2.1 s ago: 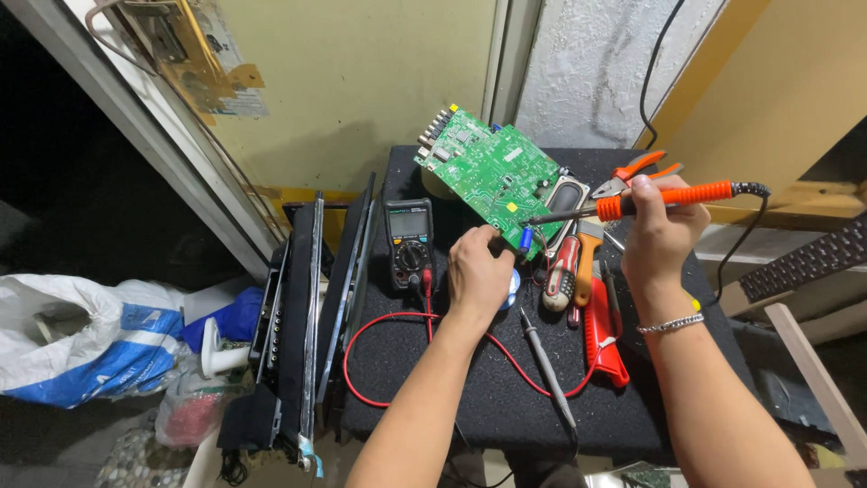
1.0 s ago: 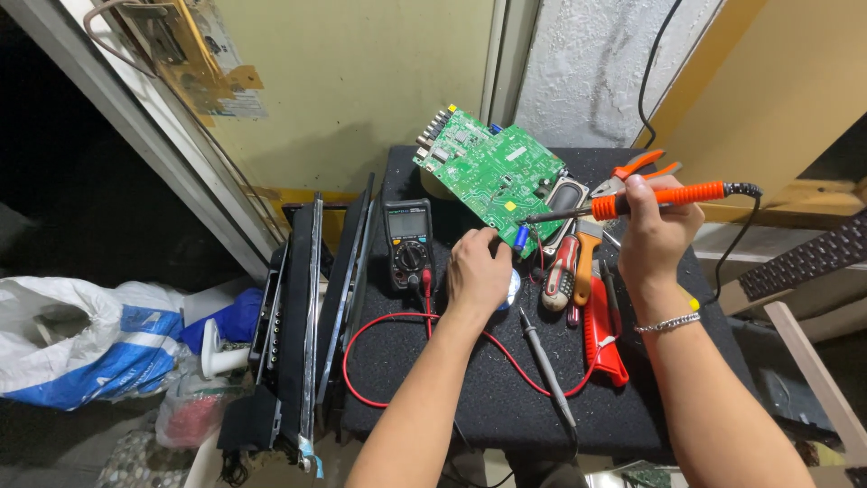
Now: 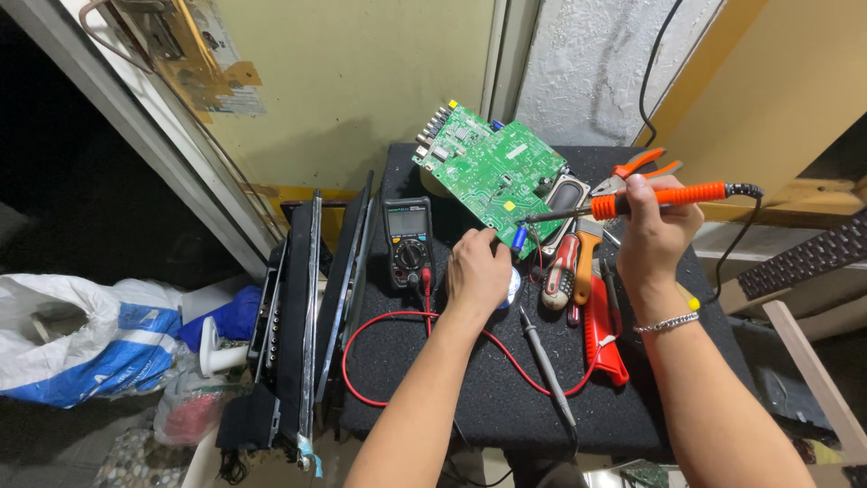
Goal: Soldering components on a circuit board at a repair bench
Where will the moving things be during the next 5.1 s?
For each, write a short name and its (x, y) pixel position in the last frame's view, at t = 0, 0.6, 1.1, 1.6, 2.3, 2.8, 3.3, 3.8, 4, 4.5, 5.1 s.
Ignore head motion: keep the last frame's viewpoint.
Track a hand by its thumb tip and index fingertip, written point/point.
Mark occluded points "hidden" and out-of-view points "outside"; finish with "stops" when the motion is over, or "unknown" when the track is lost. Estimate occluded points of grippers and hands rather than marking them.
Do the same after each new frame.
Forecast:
orange soldering iron: (630, 202) (634, 177) (654, 177) (592, 217) (603, 215) (649, 215) (663, 189) (673, 197) stops
green circuit board with yellow sticker: (501, 180) (519, 181) (520, 194) stops
left hand: (500, 248)/(496, 238) (519, 246)/(517, 242) (530, 263)/(523, 261) (533, 258)/(524, 262) (529, 260)/(519, 262) (528, 260)/(517, 261) (529, 257)/(511, 260) (532, 264)/(518, 265) stops
right hand: (631, 175)/(627, 192) (620, 181)/(644, 150) (644, 179)/(656, 149) (544, 267)/(583, 201) (560, 261)/(596, 199) (641, 217)/(647, 190) (674, 162)/(663, 175) (681, 173)/(672, 185) (674, 174)/(669, 186) (679, 173)/(674, 184) (681, 172)/(678, 184)

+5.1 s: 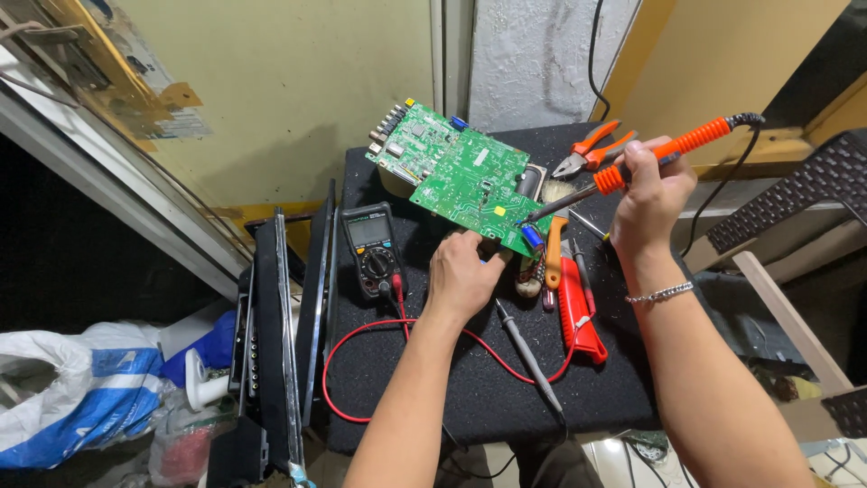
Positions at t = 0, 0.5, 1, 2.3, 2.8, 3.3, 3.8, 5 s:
orange soldering iron: (627, 171) (623, 172) (627, 175) (620, 163) (624, 163) (654, 178) (586, 328) (596, 326)
right hand: (632, 144)/(631, 155) (625, 144)/(624, 158) (631, 145)/(629, 162) (617, 134)/(619, 151) (627, 134)/(628, 152) (654, 167)/(652, 166) (577, 339)/(585, 311) (589, 329)/(593, 306)

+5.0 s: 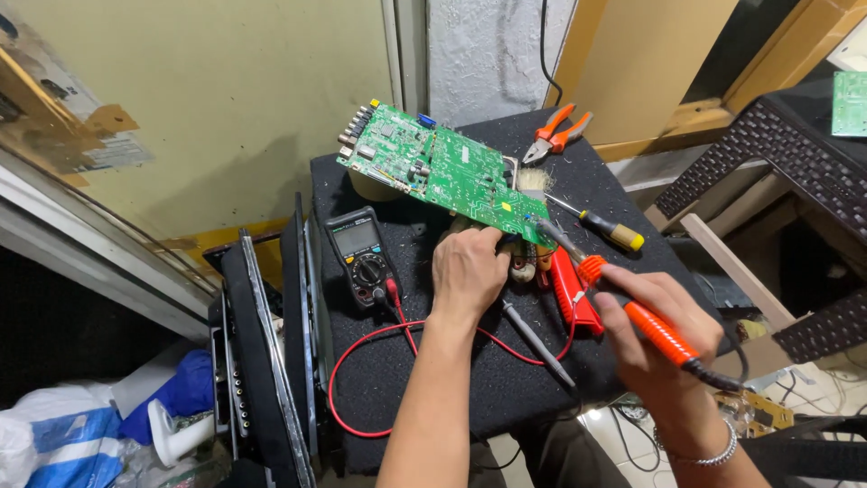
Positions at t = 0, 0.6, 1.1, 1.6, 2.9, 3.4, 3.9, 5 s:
orange soldering iron: (612, 287) (610, 140) (615, 157) (616, 158) (619, 160) stops
right hand: (607, 292)/(606, 270) (612, 115)/(606, 139) (611, 133)/(608, 151) (611, 136)/(610, 148) stops

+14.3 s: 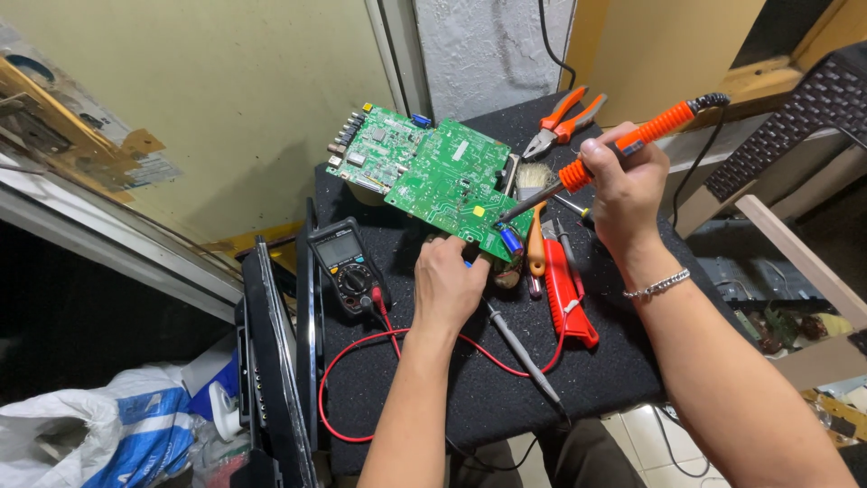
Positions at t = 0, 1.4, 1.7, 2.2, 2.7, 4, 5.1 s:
orange soldering iron: (595, 163) (627, 125) (610, 131) (607, 143) (572, 117) (559, 129) (556, 131)
blue solder wire spool: hidden (455, 278) (433, 281) (441, 265) (455, 233) (471, 250) (473, 248)
left hand: (483, 256)/(467, 262) (467, 302)/(444, 266) (441, 291)/(420, 262) (439, 236)/(436, 241) (467, 227)/(458, 227) (476, 237)/(466, 242) (475, 237)/(468, 238)
right hand: (588, 143)/(591, 152) (621, 114)/(629, 103) (606, 117)/(604, 112) (613, 114)/(594, 134) (564, 89)/(558, 116) (546, 105)/(556, 117) (546, 107)/(551, 120)

